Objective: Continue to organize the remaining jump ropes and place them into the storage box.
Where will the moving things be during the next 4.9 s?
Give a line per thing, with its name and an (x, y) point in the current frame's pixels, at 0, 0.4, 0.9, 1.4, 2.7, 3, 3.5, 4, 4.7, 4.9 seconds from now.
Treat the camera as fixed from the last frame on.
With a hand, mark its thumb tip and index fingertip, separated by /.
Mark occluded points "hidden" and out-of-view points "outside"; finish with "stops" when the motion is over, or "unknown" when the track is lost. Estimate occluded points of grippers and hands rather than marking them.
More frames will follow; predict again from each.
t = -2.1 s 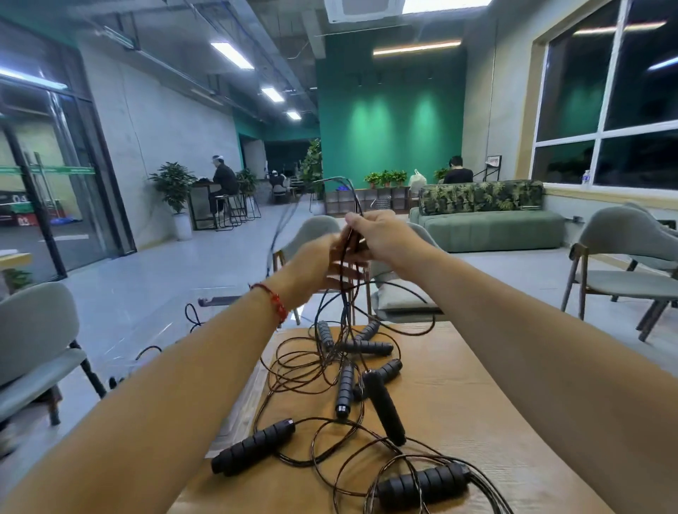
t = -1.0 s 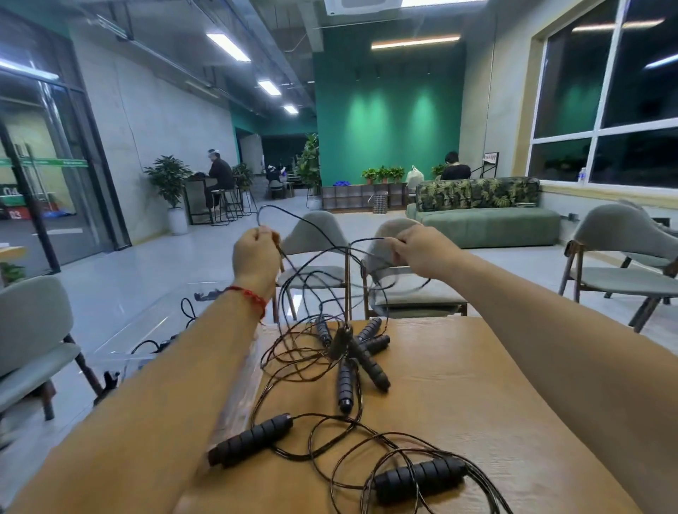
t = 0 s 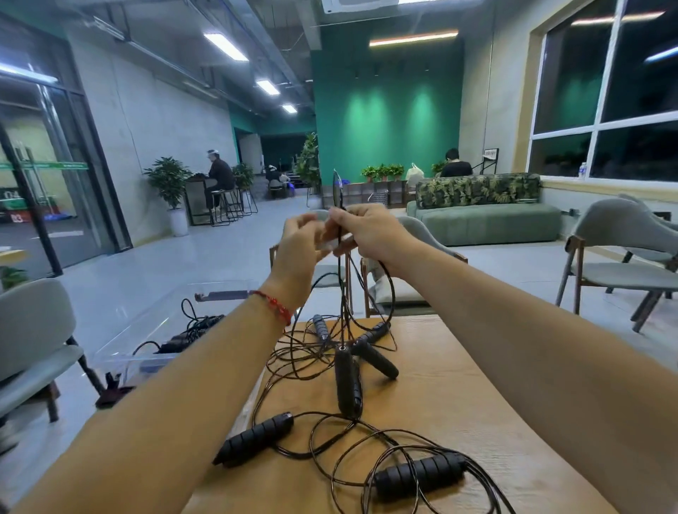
black jump rope with foam handles: (350, 307) (368, 319) (381, 339) (373, 343) (358, 275) (354, 308) (368, 321) (365, 304) (356, 334) (364, 346)
black jump rope with foam handles: hidden hidden hidden hidden (383, 328) (414, 321) (344, 318) (367, 441) stops
left hand: (320, 227)/(326, 225) (372, 322)/(367, 295) (382, 338)/(389, 319) (379, 300)/(382, 312) (285, 214)/(300, 223) (331, 211)/(341, 221) (307, 210)/(316, 222) (330, 184)/(338, 196) (338, 211)/(352, 227) (347, 232)/(361, 250)
right hand: (333, 212)/(328, 230) (349, 194)/(343, 210) (378, 193)/(369, 205) (388, 204)/(378, 215) (404, 210)/(396, 220) (367, 203)/(360, 211) (386, 215)/(380, 226) (375, 211)/(370, 223) (371, 216)/(363, 222) (365, 218)/(358, 222)

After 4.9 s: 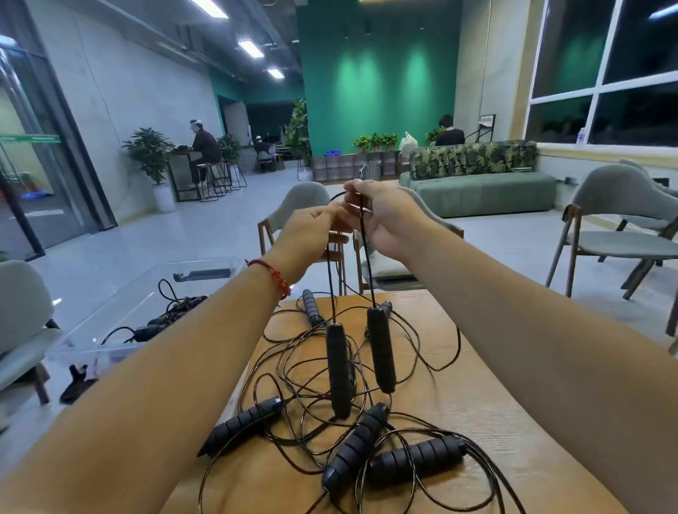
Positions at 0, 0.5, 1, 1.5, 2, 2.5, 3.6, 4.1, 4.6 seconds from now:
black jump rope with foam handles: (356, 329) (348, 319) (336, 316) (353, 314) (366, 295) (373, 297) (382, 324) (389, 320) (389, 320)
left hand: (335, 202)/(351, 223) (333, 203)/(344, 213) (322, 224)/(329, 225) (342, 226)/(348, 227) (334, 164)/(342, 158) (346, 129)/(348, 121) (298, 278)/(297, 284) (382, 321)/(365, 324) (380, 331)/(370, 327)
right hand: (355, 185)/(347, 190) (355, 223)/(351, 230) (316, 313)/(319, 287) (336, 312)/(334, 286) (355, 296)/(348, 277) (358, 302)/(358, 285) (368, 303)/(374, 295) (379, 297)/(384, 299) (381, 296)/(383, 300)

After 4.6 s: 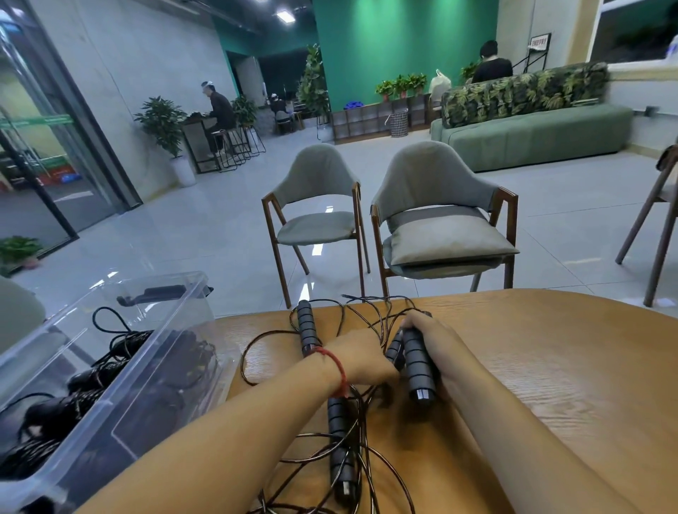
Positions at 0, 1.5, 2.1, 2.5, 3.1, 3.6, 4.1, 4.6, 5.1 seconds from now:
black jump rope with foam handles: (413, 358) (386, 349) (374, 298) (376, 298) (379, 277) (352, 276) (313, 258) (265, 271) (355, 298)
left hand: (400, 377)/(384, 368) (371, 307)/(384, 315) (359, 286)/(365, 272) (358, 280)/(373, 263) (396, 325)/(352, 250) (347, 318)/(342, 285) (335, 266)/(336, 267) (269, 247)/(279, 259) (356, 292)/(360, 282)
right hand: (400, 324)/(404, 323) (362, 308)/(382, 294) (356, 254)/(372, 252) (362, 259)/(367, 256) (373, 251)/(376, 246) (396, 235)/(392, 231) (344, 297)/(343, 306) (358, 308)/(374, 317) (377, 272)/(387, 273)

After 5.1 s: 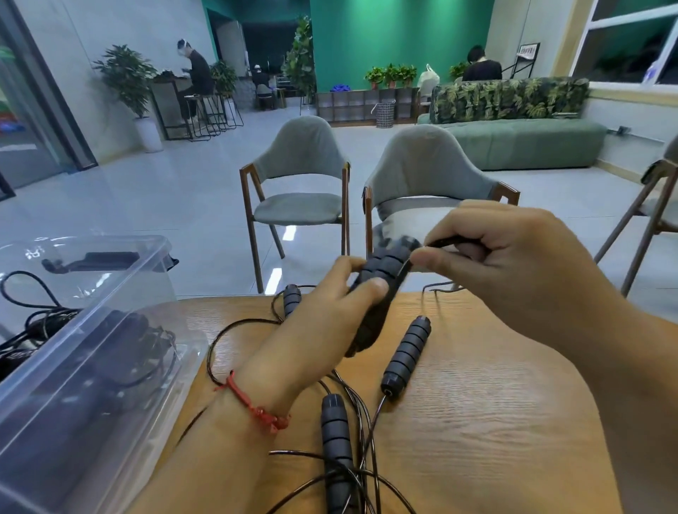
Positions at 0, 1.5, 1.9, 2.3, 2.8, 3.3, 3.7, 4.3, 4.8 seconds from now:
black jump rope with foam handles: (379, 286) (403, 273) (345, 236) (395, 312) (427, 267) (348, 228) (393, 326) (325, 210) (388, 284)
left hand: (378, 278)/(384, 266) (376, 286)/(372, 260) (344, 257)/(330, 226) (381, 314)/(390, 281) (387, 281)/(388, 246) (336, 261)/(329, 219) (364, 326)/(373, 290) (319, 238)/(303, 209) (362, 302)/(379, 267)

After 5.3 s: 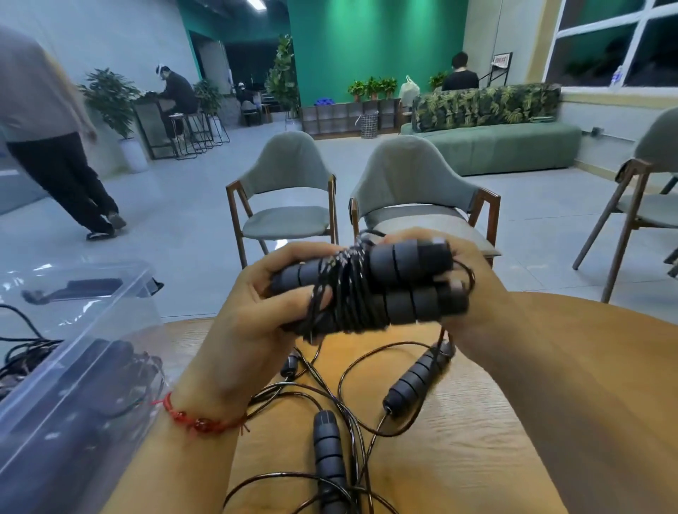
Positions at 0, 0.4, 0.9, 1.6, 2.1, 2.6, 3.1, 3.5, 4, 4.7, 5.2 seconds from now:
black jump rope with foam handles: (366, 288) (286, 229) (348, 345) (320, 240) (352, 250) (352, 317) (348, 294) (353, 282) (334, 300) outside outside
left hand: (328, 304)/(342, 263) (282, 251)/(271, 222) (315, 331)/(338, 313) (313, 268)/(302, 232) (319, 287)/(340, 265) (348, 329)/(342, 277) (345, 296)/(330, 256) (344, 276)/(330, 230) (310, 245)/(297, 219) outside outside/(16, 335)
right hand: (393, 250)/(389, 262) (363, 268)/(361, 284) (375, 278)/(376, 283) (347, 305)/(333, 288) (353, 306)/(343, 298) (363, 279)/(353, 255) (357, 276)/(347, 256) (352, 275)/(350, 256) (324, 285)/(321, 260) outside outside

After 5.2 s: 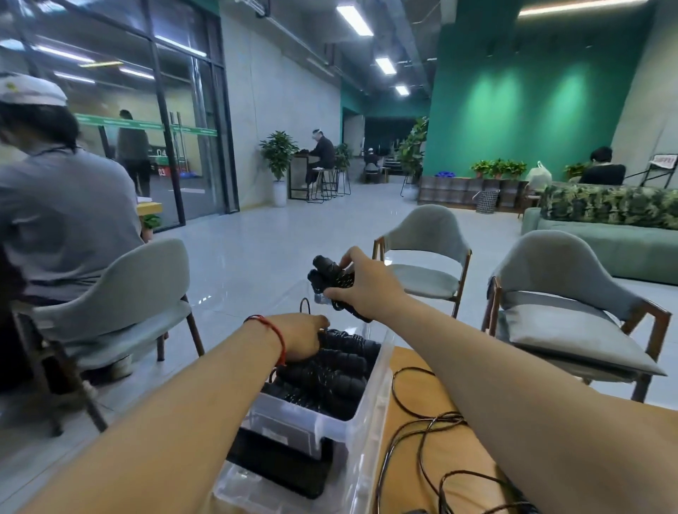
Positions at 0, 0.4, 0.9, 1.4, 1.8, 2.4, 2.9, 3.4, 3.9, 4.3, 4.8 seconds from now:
black jump rope with foam handles: (337, 286) (333, 305) (342, 325) (344, 329) (359, 343) stops
black jump rope with foam handles: hidden hidden hidden hidden hidden outside outside (636, 511) outside outside outside
left hand: (311, 340)/(327, 320) (308, 342)/(340, 329) (308, 336)/(322, 327) (316, 344)/(340, 329) (348, 317)/(374, 311) (506, 458)/(498, 453) outside outside outside outside outside/(655, 452)
right hand: (325, 294)/(345, 270) (335, 322)/(346, 295) (363, 324)/(348, 323) (366, 329)/(354, 328) (430, 307)/(403, 302) (612, 458)/(574, 451) outside outside outside outside outside

